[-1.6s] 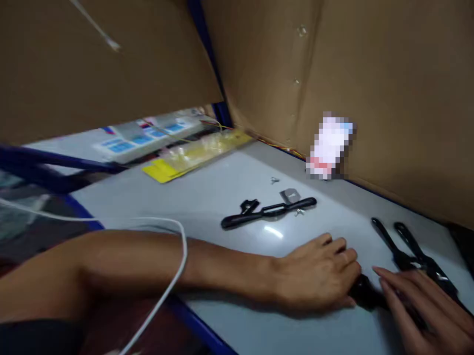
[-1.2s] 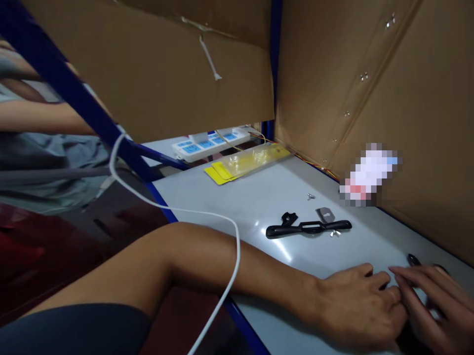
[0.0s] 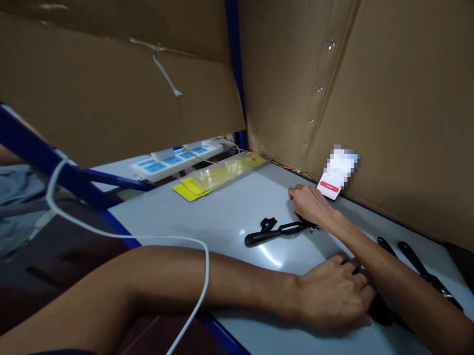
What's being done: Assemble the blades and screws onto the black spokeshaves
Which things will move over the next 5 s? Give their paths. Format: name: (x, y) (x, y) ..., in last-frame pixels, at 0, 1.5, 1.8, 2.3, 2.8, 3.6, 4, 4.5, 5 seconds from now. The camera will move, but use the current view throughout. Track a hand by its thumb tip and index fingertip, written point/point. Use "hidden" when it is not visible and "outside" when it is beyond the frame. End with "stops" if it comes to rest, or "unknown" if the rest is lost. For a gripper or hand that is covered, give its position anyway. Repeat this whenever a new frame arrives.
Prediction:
black spokeshave: (381, 310) (373, 304) (368, 298) (366, 297) (363, 294) (369, 303) stops
small silver screw: hidden (376, 293) (373, 291) (367, 287) (370, 291) (374, 298) (373, 296) (371, 298) (371, 290)
left hand: (373, 324)/(364, 292) (368, 318)/(363, 294) (370, 318)/(361, 289) (365, 309)/(363, 291) (365, 310)/(364, 293) (366, 317)/(369, 292) (366, 317)/(369, 294) (366, 316)/(371, 293) (364, 314)/(367, 292)
right hand: (286, 204)/(289, 195) (381, 289)/(382, 301) (379, 293)/(382, 307) (376, 287)/(374, 299) (377, 285)/(376, 308) (389, 305)/(380, 308) (390, 306)/(376, 293) (384, 307)/(378, 300) (380, 291)/(382, 307)

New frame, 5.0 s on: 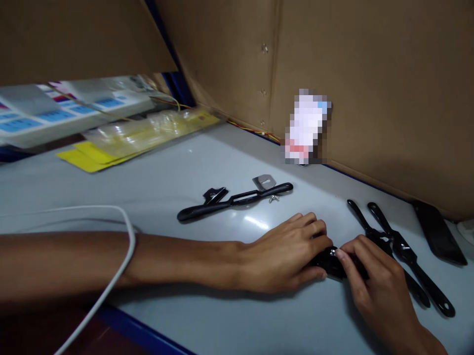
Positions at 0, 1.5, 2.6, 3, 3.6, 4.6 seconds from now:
black smartphone: (438, 233) (438, 233) (436, 218) (447, 234) (447, 234) (430, 226)
left hand: (324, 275)/(330, 254) (325, 273)/(330, 255) (321, 266)/(334, 252) (321, 263)/(333, 252) (320, 260)/(331, 250) (321, 266)/(336, 251)
right hand: (341, 252)/(342, 267) (338, 263)/(331, 249) (431, 216)/(442, 199) (346, 271)/(329, 258) (344, 262)/(331, 263) (424, 235)/(444, 238)

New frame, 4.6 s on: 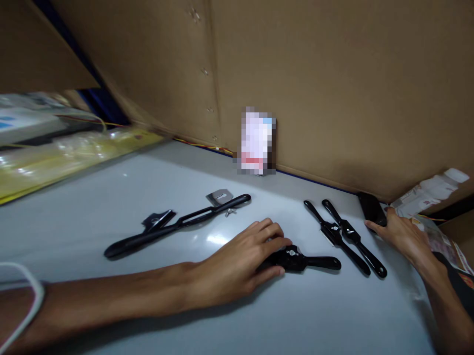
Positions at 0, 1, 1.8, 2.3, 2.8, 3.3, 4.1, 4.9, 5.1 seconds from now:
black spokeshave: (350, 233) (340, 233) stops
black smartphone: (373, 210) (338, 200) (337, 198) (331, 198) (346, 206) (349, 208) (349, 208) (324, 166) (324, 166)
right hand: (369, 219)/(383, 218) (357, 214)/(354, 209) (354, 209)/(357, 199) (323, 211)/(318, 205) (346, 217)/(343, 224) (312, 244)/(311, 245) (341, 192)/(349, 194) (316, 165)/(338, 158) (323, 181)/(332, 180)

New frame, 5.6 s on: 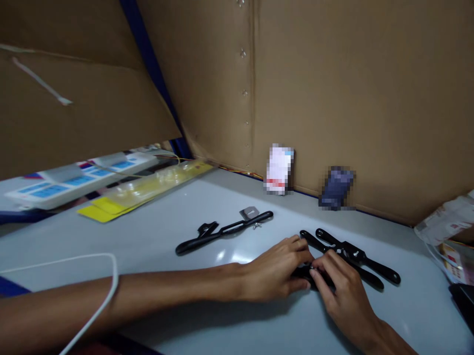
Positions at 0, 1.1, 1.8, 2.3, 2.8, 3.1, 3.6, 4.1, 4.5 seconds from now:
right hand: (316, 267)/(312, 271) (326, 275)/(307, 272) (323, 285)/(304, 275) (326, 288)/(304, 272) (324, 287)/(304, 273) (323, 281)/(311, 275) (321, 281)/(314, 279) (319, 283)/(309, 275) (320, 279)/(313, 270)

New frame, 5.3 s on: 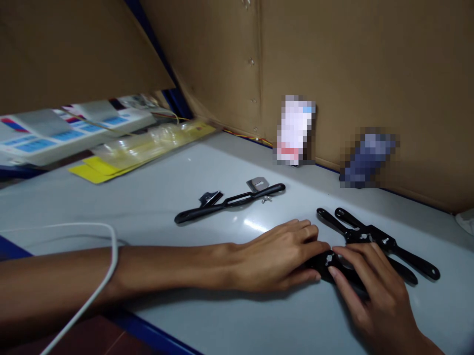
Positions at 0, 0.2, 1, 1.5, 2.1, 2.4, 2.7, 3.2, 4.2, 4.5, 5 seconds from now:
black spokeshave: (327, 265) (327, 265) (327, 265) (328, 270) (327, 265) (330, 266) (331, 268) (328, 269) (327, 284) (335, 259) (367, 248)
black spokeshave body: (238, 200) (238, 200) (238, 200) (238, 200) (238, 200) (238, 200) (238, 200) (238, 200) (238, 200) (238, 200) (249, 195)
left hand: (320, 276)/(328, 253) (320, 278)/(329, 255) (321, 278)/(328, 256) (320, 284)/(328, 258) (320, 278)/(310, 259) (319, 279)/(307, 267) (320, 280)/(307, 269) (319, 284)/(306, 274) (328, 308)/(315, 277) (310, 209)/(307, 197) (252, 205)/(254, 173)
right hand: (338, 267)/(334, 253) (339, 267)/(335, 255) (336, 266)/(332, 256) (333, 266)/(335, 272) (344, 278)/(343, 260) (339, 275)/(341, 269) (338, 278)/(342, 275) (334, 279)/(333, 282) unknown

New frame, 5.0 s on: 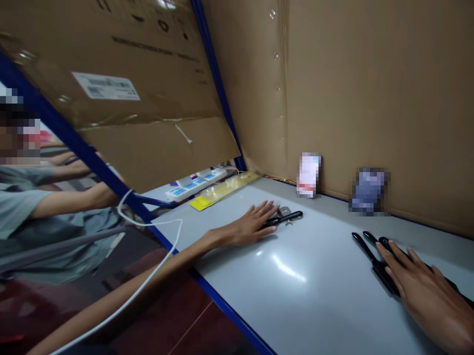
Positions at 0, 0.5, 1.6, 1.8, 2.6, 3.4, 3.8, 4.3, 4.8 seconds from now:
black spokeshave: (384, 275) (411, 277) (430, 292) stops
black spokeshave body: (277, 220) (320, 246) (361, 257) (356, 251) (343, 260) (341, 267) (341, 267) (322, 277) (321, 279)
slotted steel blade: (284, 210) (284, 210) (284, 210) (284, 210) (284, 210) (295, 219) (293, 221) (316, 251) (322, 267)
small silver screws: (289, 223) (320, 253) (308, 239) (308, 239) (308, 239) (308, 239) (308, 239) hidden hidden
left hand: (278, 226)/(281, 204) (316, 252)/(331, 236) (313, 245)/(320, 219) (314, 266)/(330, 250) (295, 210)/(310, 206) (294, 225)/(295, 221) (289, 229)/(293, 218) (317, 247)/(315, 247) (319, 265)/(323, 266)
right hand: (396, 276)/(379, 249) (434, 278)/(397, 249) (369, 291)/(363, 282) (364, 277)/(354, 260) (367, 275)/(356, 250) (366, 278)/(358, 270) (373, 281)/(359, 272) (368, 301)/(337, 280) (369, 302)/(338, 277)

